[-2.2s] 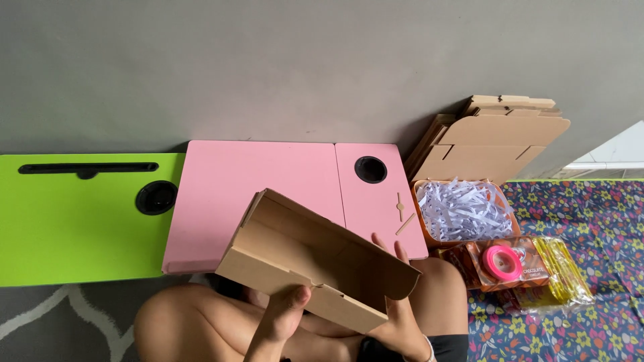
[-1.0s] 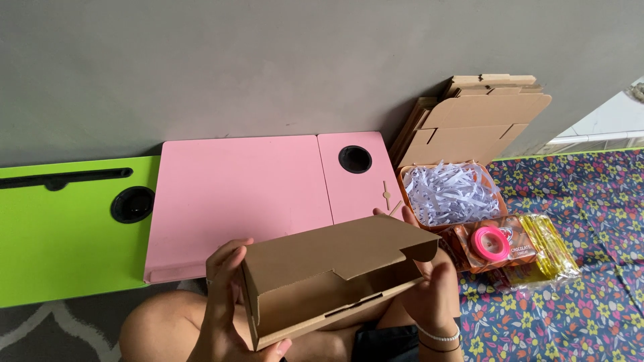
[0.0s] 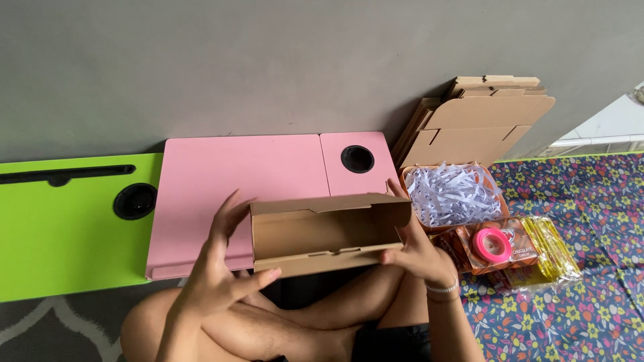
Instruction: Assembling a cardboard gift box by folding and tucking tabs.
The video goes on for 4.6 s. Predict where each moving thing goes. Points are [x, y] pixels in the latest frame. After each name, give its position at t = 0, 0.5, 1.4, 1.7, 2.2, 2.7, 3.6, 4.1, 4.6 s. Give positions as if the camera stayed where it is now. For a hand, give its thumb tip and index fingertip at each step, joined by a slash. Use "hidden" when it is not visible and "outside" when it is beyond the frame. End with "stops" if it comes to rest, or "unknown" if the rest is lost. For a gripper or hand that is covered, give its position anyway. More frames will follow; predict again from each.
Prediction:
brown cardboard gift box: [330, 235] [305, 205] stops
left hand: [275, 278]/[249, 199] [262, 240]/[252, 186] [266, 221]/[255, 207] [284, 194]/[285, 171] [285, 198]/[284, 174] [291, 204]/[291, 174] [291, 204]/[296, 174] [289, 200]/[288, 178] [288, 237]/[283, 179]
right hand: [382, 261]/[387, 184] [335, 232]/[353, 174] [346, 219]/[345, 188] [348, 215]/[346, 196] [313, 196]/[316, 167] [313, 199]/[317, 169] [312, 199]/[322, 166] [311, 197]/[323, 166] [317, 200]/[316, 183]

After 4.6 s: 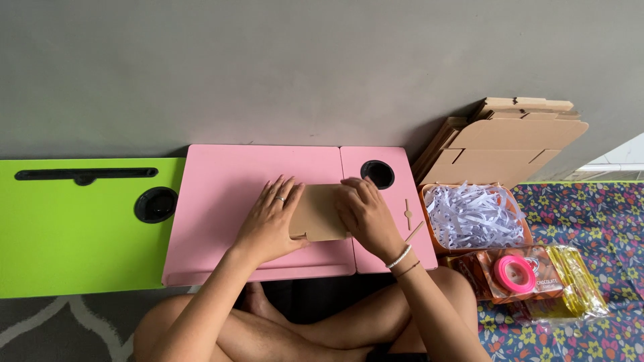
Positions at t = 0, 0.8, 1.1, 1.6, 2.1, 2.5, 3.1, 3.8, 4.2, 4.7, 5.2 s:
left hand: [303, 244]/[302, 185] [308, 245]/[300, 185] [301, 242]/[300, 182] [308, 241]/[294, 182] [307, 244]/[292, 177] [297, 242]/[286, 185] [310, 239]/[285, 182] [338, 258]/[335, 191] [321, 253]/[314, 183] [326, 245]/[321, 189] [314, 236]/[290, 178]
right hand: [336, 209]/[335, 192] [325, 238]/[325, 232] [331, 245]/[332, 215] [345, 236]/[357, 193] [345, 238]/[357, 195] [348, 248]/[350, 176] [346, 241]/[347, 180] stops

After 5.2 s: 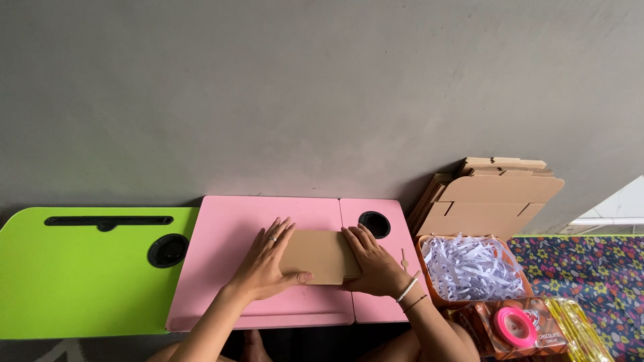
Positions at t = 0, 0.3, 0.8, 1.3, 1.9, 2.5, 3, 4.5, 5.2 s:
brown cardboard gift box: [316, 256] [315, 257] [314, 258] [316, 258] [316, 259] [320, 252] [299, 260] [304, 273] [308, 277]
left hand: [312, 279]/[292, 224] [308, 265]/[294, 228] [299, 277]/[274, 224] [288, 292]/[274, 231] [286, 289]/[278, 233] [290, 275]/[266, 233] [315, 294]/[313, 264] [304, 290]/[327, 278] [306, 289]/[316, 272]
right hand: [341, 289]/[345, 229] [338, 287]/[345, 227] [338, 288]/[344, 229] [340, 288]/[346, 229] [340, 290]/[346, 229] [342, 286]/[351, 230] [311, 319]/[338, 256] [305, 327]/[319, 267] [313, 324]/[324, 262]

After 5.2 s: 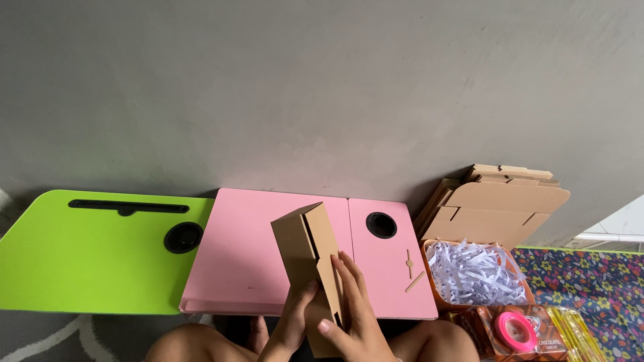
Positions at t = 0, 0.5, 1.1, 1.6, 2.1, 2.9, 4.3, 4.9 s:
brown cardboard gift box: [314, 274] [317, 278] [321, 278] [320, 279] [322, 278] [324, 282] [326, 273] [343, 239]
left hand: [310, 286]/[321, 270] [306, 286]/[319, 269] [306, 284]/[311, 259] [312, 283]/[320, 260] [316, 282]/[328, 285] [313, 283]/[325, 265] [341, 279]/[333, 305] [321, 269]/[323, 247]
right hand: [317, 318]/[331, 260] [330, 298]/[342, 249] [337, 296]/[344, 249] [337, 290]/[342, 252] [338, 289]/[341, 250] [339, 291]/[340, 252] [336, 291]/[344, 253] [327, 287]/[380, 246]

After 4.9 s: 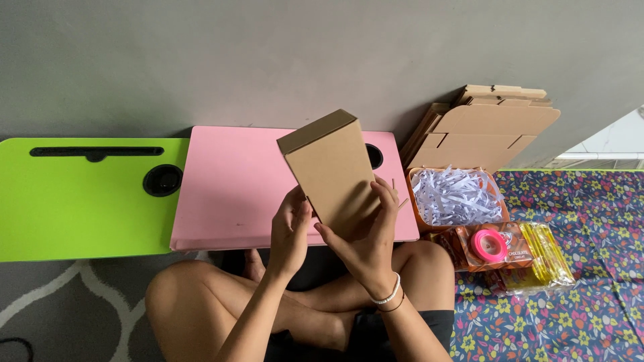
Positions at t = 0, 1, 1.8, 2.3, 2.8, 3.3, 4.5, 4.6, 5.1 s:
brown cardboard gift box: [332, 176] [322, 202] [334, 213] [335, 216] [334, 219] [333, 203] [326, 199] [323, 203] [314, 205]
left hand: [310, 208]/[311, 186] [317, 207]/[307, 178] [333, 216]/[323, 184] [332, 216]/[326, 183] [309, 207]/[310, 179] [307, 205]/[299, 173] [281, 211]/[284, 198] [279, 221]/[285, 207] [271, 247]/[278, 226]
right hand: [316, 225]/[371, 181] [336, 224]/[342, 189] [335, 233]/[350, 179] [343, 236]/[363, 178] [364, 230]/[366, 182] [383, 212]/[372, 208] [393, 195]/[410, 171] [392, 192]/[425, 164] [369, 205]/[398, 174]

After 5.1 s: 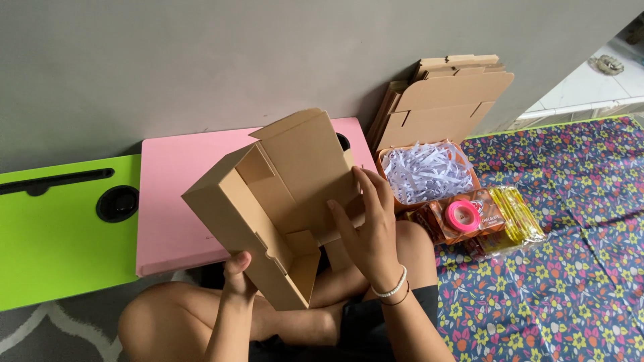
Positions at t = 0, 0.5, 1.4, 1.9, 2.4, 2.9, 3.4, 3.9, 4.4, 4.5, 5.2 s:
brown cardboard gift box: [280, 209] [281, 213] [294, 196] [285, 195] [283, 197] [282, 197] [281, 190] [277, 189] [277, 190] [277, 190] [281, 196]
left hand: [246, 257]/[250, 234] [248, 254]/[257, 243] [199, 236]/[201, 184] [227, 199]/[228, 206] [230, 194]/[224, 201] [240, 188]/[233, 191] [245, 180]/[246, 190] [247, 184]/[238, 189] [256, 197]/[246, 186] [257, 196]/[245, 185] [255, 191]/[258, 185]
right hand: [329, 203]/[353, 167] [335, 201]/[350, 178] [351, 191]/[346, 187] [333, 178]/[329, 176] [324, 175]/[324, 172] [320, 171]/[335, 155] [323, 169]/[344, 153] [303, 185]/[301, 173] [299, 186]/[290, 160] [297, 187]/[291, 165] [298, 184]/[298, 173]

